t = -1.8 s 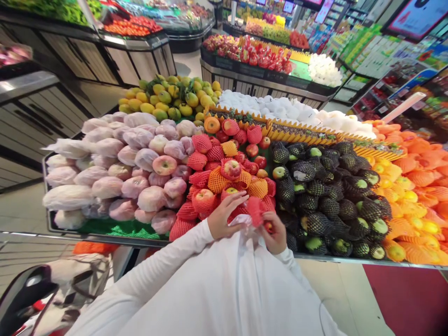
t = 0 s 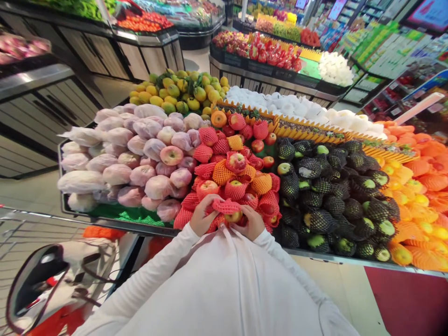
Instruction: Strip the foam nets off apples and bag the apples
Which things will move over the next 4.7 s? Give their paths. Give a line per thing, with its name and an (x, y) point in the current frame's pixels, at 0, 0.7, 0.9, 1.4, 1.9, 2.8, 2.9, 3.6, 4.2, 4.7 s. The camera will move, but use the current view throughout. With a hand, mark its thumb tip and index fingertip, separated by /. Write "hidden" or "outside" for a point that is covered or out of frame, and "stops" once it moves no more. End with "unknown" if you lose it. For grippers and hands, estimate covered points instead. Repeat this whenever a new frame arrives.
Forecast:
red foam net: (227, 206) (239, 225) (241, 219) (230, 210) (231, 213) (234, 217) (234, 215) (274, 145) (267, 147) (269, 153)
left hand: (223, 208)/(224, 203) (236, 217)/(231, 214) (229, 209)/(227, 212) (221, 206)/(217, 204) (225, 210)/(225, 206) (226, 217)/(228, 207) (226, 215)/(227, 205) (221, 212)/(225, 206) (218, 208)/(222, 202) (217, 207)/(223, 202)
right hand: (231, 225)/(233, 205) (242, 219)/(246, 219) (254, 209)/(255, 211) (243, 204)/(241, 203) (246, 208)/(238, 201) (229, 225)/(227, 207) (230, 224)/(228, 208) (266, 150)/(275, 142) (266, 152)/(269, 147) (268, 160)/(264, 157)

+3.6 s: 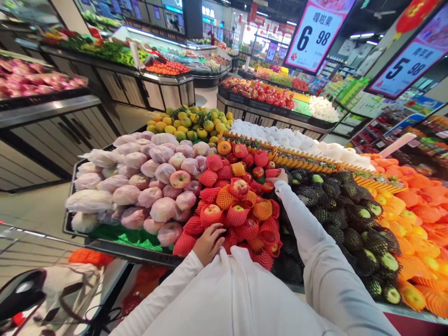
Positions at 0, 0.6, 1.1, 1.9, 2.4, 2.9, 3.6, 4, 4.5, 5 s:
red apple: (268, 187) (268, 187) (266, 187) (239, 234) (225, 232) stops
red foam net: hidden hidden hidden hidden (238, 179) (220, 182) (211, 272) (214, 264) (230, 249) (229, 243)
left hand: (222, 237)/(226, 231) (220, 233)/(223, 228) (219, 233)/(225, 228) (218, 225)/(224, 221) (174, 252)/(173, 243) (145, 269)/(144, 260) (216, 256)/(218, 256) (213, 258)/(210, 260) (226, 238)/(225, 233) (227, 234)/(223, 223)
right hand: (266, 177)/(274, 170) (266, 178)/(268, 174) (267, 186)/(264, 183) (235, 246)/(237, 224) (221, 240)/(225, 225) (213, 188)/(211, 186) (225, 274)/(222, 266) (226, 257)/(231, 250) (234, 246)/(234, 240) (234, 239)/(231, 230)

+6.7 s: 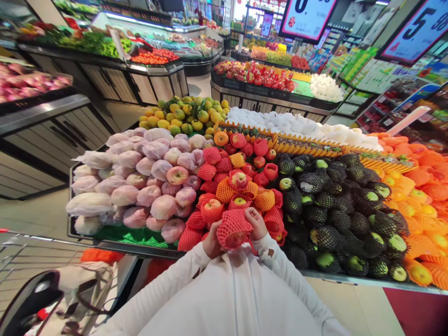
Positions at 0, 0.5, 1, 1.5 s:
red apple: (234, 235) (237, 232) (276, 168) (257, 168)
red foam net: (234, 229) (236, 230) (275, 166) (256, 168)
left hand: (223, 217)/(231, 224) (224, 218)/(233, 219) (213, 196)/(228, 203) (187, 199)/(200, 203)
right hand: (243, 214)/(243, 217) (226, 249)/(234, 212) (267, 171)/(280, 159) (254, 177)/(256, 158)

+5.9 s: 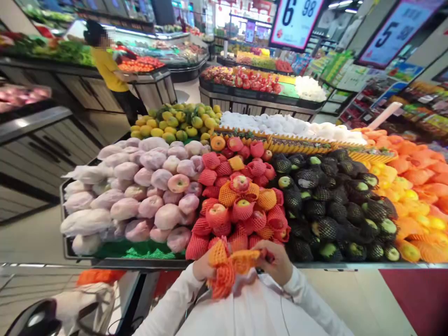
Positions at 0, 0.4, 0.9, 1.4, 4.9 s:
orange foam net: (245, 260) (303, 242) (276, 224) (271, 217) hidden
right hand: (255, 256)/(252, 251) (307, 248)/(308, 243) (286, 224)/(281, 225) (281, 221)/(275, 226) unknown

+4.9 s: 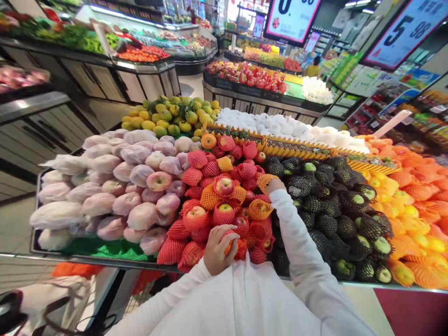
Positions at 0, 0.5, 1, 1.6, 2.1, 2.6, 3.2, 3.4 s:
orange foam net: hidden (251, 190) (257, 195) (266, 203) (257, 235) (257, 242) (237, 239) (240, 237)
dark red apple: hidden hidden hidden (261, 184) (240, 226) (238, 238) (238, 241) (237, 233)
left hand: (234, 239)/(239, 238) (231, 238)/(236, 237) (230, 240)/(235, 238) (234, 227)/(235, 217) (245, 234)/(238, 213) (253, 253)/(247, 223) (228, 232)/(236, 222) (222, 230)/(230, 216)

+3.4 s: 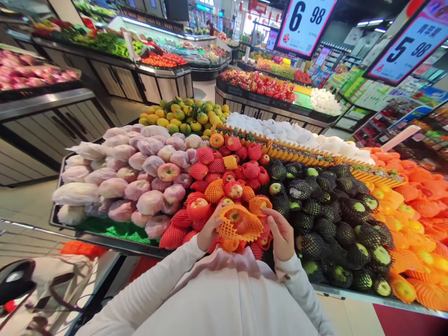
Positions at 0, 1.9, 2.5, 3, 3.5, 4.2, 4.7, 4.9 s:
orange foam net: (239, 224) (238, 235) (252, 226) (257, 235) (242, 239) (249, 175) (242, 175) (242, 175)
dark red apple: (237, 221) (239, 234) (250, 225) (253, 224) (243, 232) (248, 176) (241, 176) (241, 176)
right hand: (267, 220)/(261, 214) (253, 224)/(249, 223) (240, 235)/(259, 216) (266, 235)/(264, 216) (237, 261)/(243, 218) (244, 176)/(256, 169) (250, 189)/(253, 180) (256, 207)/(255, 195)

